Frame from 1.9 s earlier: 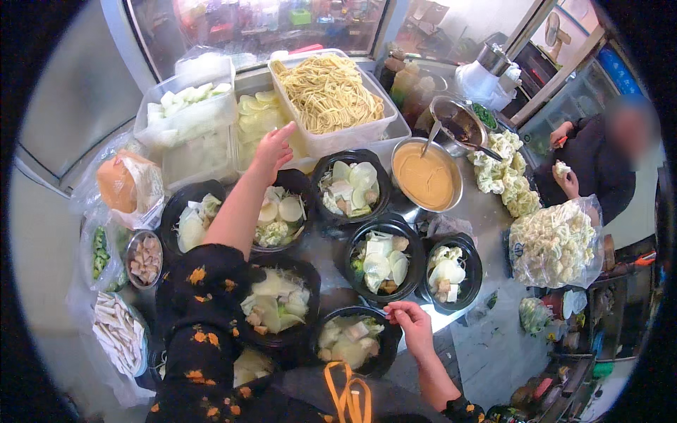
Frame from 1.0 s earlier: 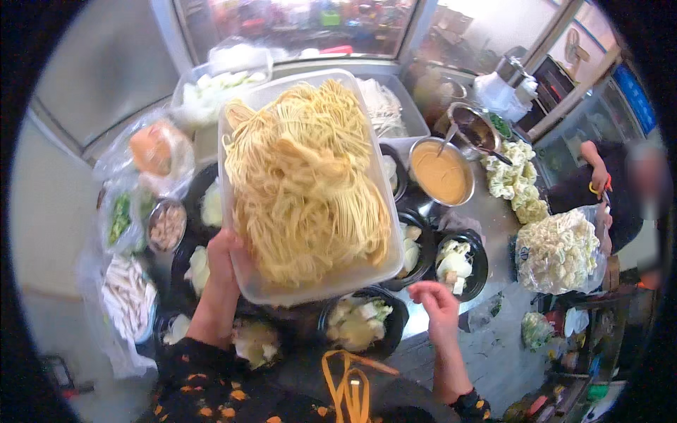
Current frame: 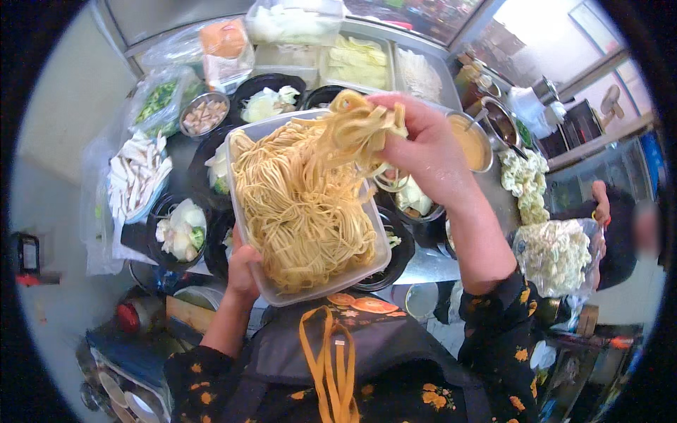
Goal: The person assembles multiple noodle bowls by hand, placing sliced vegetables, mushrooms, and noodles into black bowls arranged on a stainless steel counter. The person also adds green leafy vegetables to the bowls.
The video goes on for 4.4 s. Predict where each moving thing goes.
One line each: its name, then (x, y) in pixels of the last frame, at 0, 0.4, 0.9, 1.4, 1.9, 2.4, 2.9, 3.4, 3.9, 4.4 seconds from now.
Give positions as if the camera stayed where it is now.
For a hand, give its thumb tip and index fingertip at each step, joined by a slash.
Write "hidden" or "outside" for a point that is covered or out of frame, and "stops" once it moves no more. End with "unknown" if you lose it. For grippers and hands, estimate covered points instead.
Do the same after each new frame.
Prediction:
clear plastic tub of noodles: (307, 207) (313, 193) (311, 193) (311, 190) (281, 202) (261, 205) stops
handful of yellow noodles: (360, 129) (511, 104) (531, 190) (462, 227) stops
handful of yellow noodles: hidden hidden hidden hidden (299, 158) (253, 124) (436, 134) (369, 243) (362, 244) (357, 254)
left hand: (255, 254)/(258, 214) (254, 237)/(262, 203) (251, 230)/(270, 210) (252, 230)/(267, 208) (228, 249)/(232, 208) (217, 250)/(222, 212) (212, 242)/(225, 212) (207, 239)/(227, 217) (208, 235)/(229, 216) (214, 243)/(225, 209)
right hand: (371, 138)/(357, 109) (545, 101)/(533, 71) (538, 197)/(540, 178) (464, 214)/(467, 193) (298, 172)/(307, 131) (276, 123)/(269, 86) (485, 116)/(480, 57) (378, 250)/(377, 219) (379, 253)/(377, 240) (332, 217)/(328, 204)

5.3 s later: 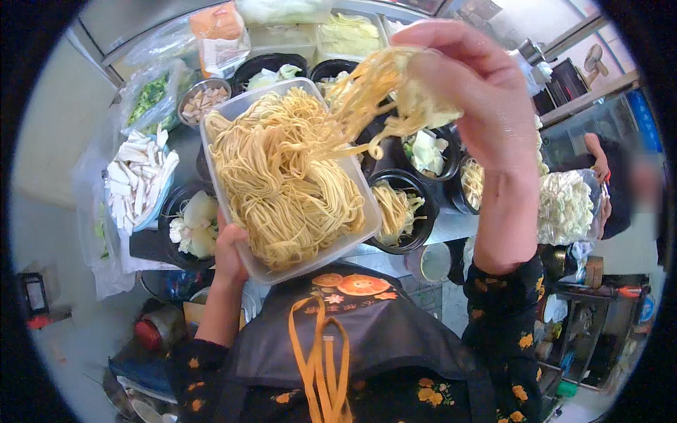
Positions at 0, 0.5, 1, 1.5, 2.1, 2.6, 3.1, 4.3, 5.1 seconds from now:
small handful of yellow noodles: (386, 90) (487, 161) hidden hidden hidden hidden hidden hidden hidden
handful of yellow noodles: hidden hidden hidden hidden (296, 134) (292, 104) outside (429, 154) (429, 154)
left hand: (241, 232)/(242, 198) (237, 231)/(245, 199) (236, 234)/(240, 200) (246, 230)/(242, 193) (245, 231)/(240, 190) (251, 232)/(244, 185) (245, 231)/(243, 189) (237, 236)/(237, 232) (258, 235)/(243, 193)
right hand: (418, 63)/(399, 43) (519, 146)/(514, 130) (358, 173)/(356, 155) (275, 168)/(270, 140) (292, 160)/(299, 122) (294, 115)/(290, 95) outside (399, 114)/(391, 100) (298, 103)/(289, 92)

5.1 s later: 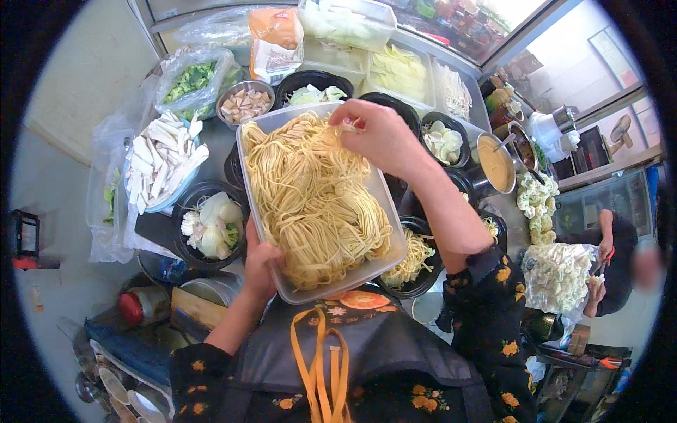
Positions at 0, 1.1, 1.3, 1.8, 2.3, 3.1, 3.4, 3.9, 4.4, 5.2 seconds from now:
clear plastic tub of noodles: (320, 202) (323, 202) (321, 201) (321, 200) (318, 200) (301, 206) (316, 202) (320, 200) (320, 200) (314, 202)
handful of yellow noodles: hidden (337, 158) (328, 164) (394, 56) (501, 69) (444, 142) stops
handful of yellow noodles: hidden hidden hidden hidden hidden hidden hidden (297, 174) (358, 56) (380, 126)
left hand: (274, 253)/(267, 205) (277, 251)/(272, 203) (275, 252)/(269, 206) (275, 252)/(271, 205) (266, 251)/(269, 214) (241, 268)/(249, 237) (272, 256)/(259, 216) (275, 249)/(266, 208) (276, 253)/(268, 208) (268, 259)/(256, 220)
right hand: (345, 136)/(338, 121) (344, 175)/(332, 142) (336, 184)/(329, 150) (403, 56)/(391, 25) (509, 67)/(503, 52) (441, 119)/(437, 107) (350, 168)/(336, 150) (319, 178)/(300, 158) (368, 69)/(356, 55) (386, 117)/(384, 98)

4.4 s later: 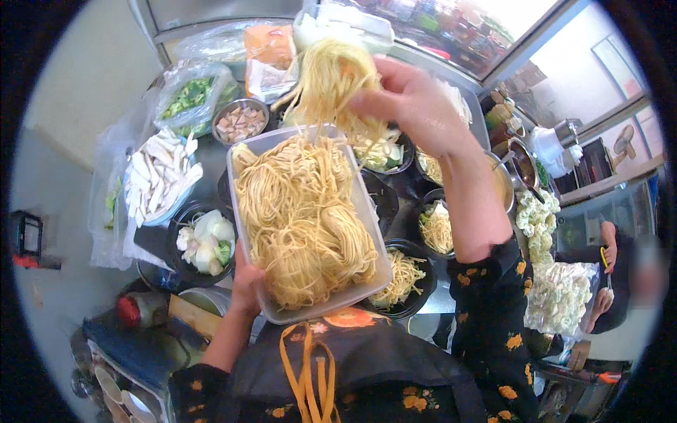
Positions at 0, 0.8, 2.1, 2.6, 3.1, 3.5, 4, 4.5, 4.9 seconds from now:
clear plastic tub of noodles: (307, 223) (302, 223) (257, 252) (234, 263) (238, 264) (242, 263) stops
handful of yellow noodles: (333, 85) (374, 151) stops
handful of yellow noodles: hidden hidden (259, 145) (349, 181) (346, 212) stops
handful of yellow noodles: hidden hidden hidden hidden (251, 283) (248, 264) (298, 61) (304, 81) (297, 125)
left hand: (262, 274)/(257, 228) (256, 279)/(246, 238) (219, 317)/(208, 271) (203, 333)/(193, 288) (214, 328)/(201, 283) (215, 325)/(203, 282) (216, 327)/(207, 290) (217, 330)/(211, 298) (215, 327)/(215, 303)
right hand: (341, 100)/(333, 83) (377, 138)/(375, 118) (286, 160)/(278, 119) (373, 197)/(360, 166) (290, 293)/(260, 275) (278, 251)/(258, 236) (318, 52)/(307, 31) (315, 76)/(312, 62) (306, 120)/(298, 110)

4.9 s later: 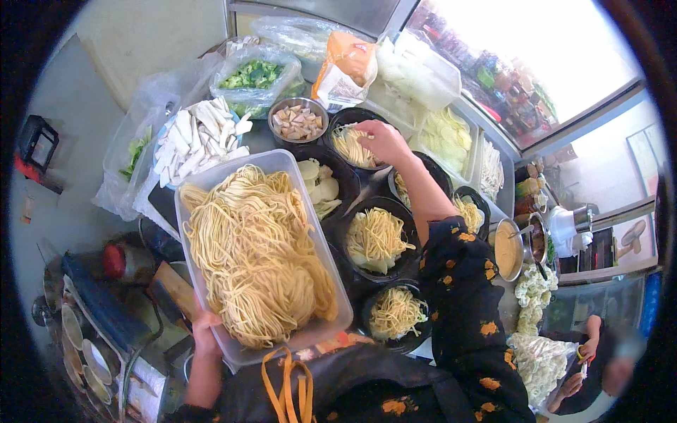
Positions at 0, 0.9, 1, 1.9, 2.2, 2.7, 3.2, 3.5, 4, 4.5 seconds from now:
clear plastic tub of noodles: (261, 256) (278, 272) (276, 296) (243, 309) (236, 314) (234, 323) (233, 330) (239, 329) stops
handful of yellow noodles: (353, 144) (369, 176) stops
handful of yellow noodles: hidden (267, 334) (272, 355) (355, 123) (345, 146) (316, 224) stops
handful of yellow noodles: hidden hidden hidden hidden hidden hidden hidden (258, 334) (258, 352) (271, 381)
left hand: (213, 314)/(219, 290) (235, 338)/(221, 285) (241, 369)/(220, 312) (218, 376)/(198, 330) (221, 390)/(195, 342) (223, 390)/(194, 343) (225, 395)/(194, 351) (229, 396)/(196, 350) (235, 396)/(197, 344) (235, 395)/(198, 343)
right hand: (362, 142)/(357, 129) (294, 348)/(269, 349) (295, 366)/(281, 366) (398, 122)/(366, 70) (357, 143)/(346, 120) (289, 330)/(255, 333) (295, 345)/(249, 351) (285, 327)/(249, 304) (284, 334)/(250, 326) (296, 360)/(265, 358)

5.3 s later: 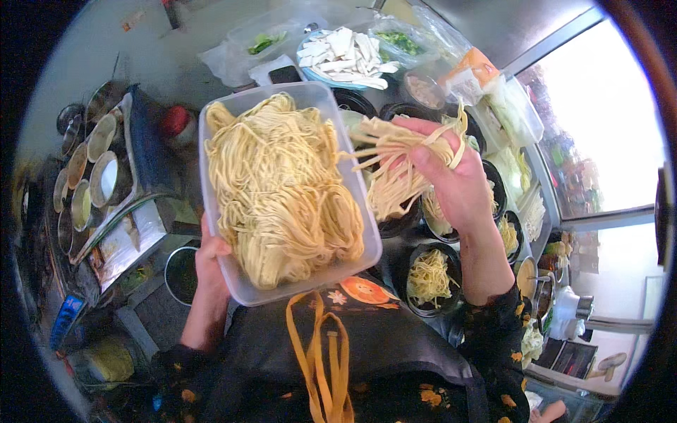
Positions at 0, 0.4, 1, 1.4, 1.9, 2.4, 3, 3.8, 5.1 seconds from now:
clear plastic tub of noodles: (287, 192) (261, 188) (265, 195) (264, 197) (271, 197) (274, 194) (283, 195) (460, 253) (466, 244)
handful of yellow noodles: (400, 159) (376, 187) (374, 193) stops
left hand: (226, 249)/(229, 192) (200, 251)/(202, 196) (211, 257)/(211, 202) (221, 259)/(211, 207) (225, 261)/(215, 204) (229, 256)/(220, 198) (213, 258)/(217, 192) (411, 237)/(421, 215) (311, 161)/(322, 150)
right hand: (409, 148)/(396, 124) (386, 201)/(383, 172) (330, 242)/(322, 217) (300, 242)/(294, 204) (311, 240)/(304, 209) (317, 233)/(319, 209) (360, 222)/(361, 196) (462, 297)/(470, 288) (533, 234)/(534, 227)

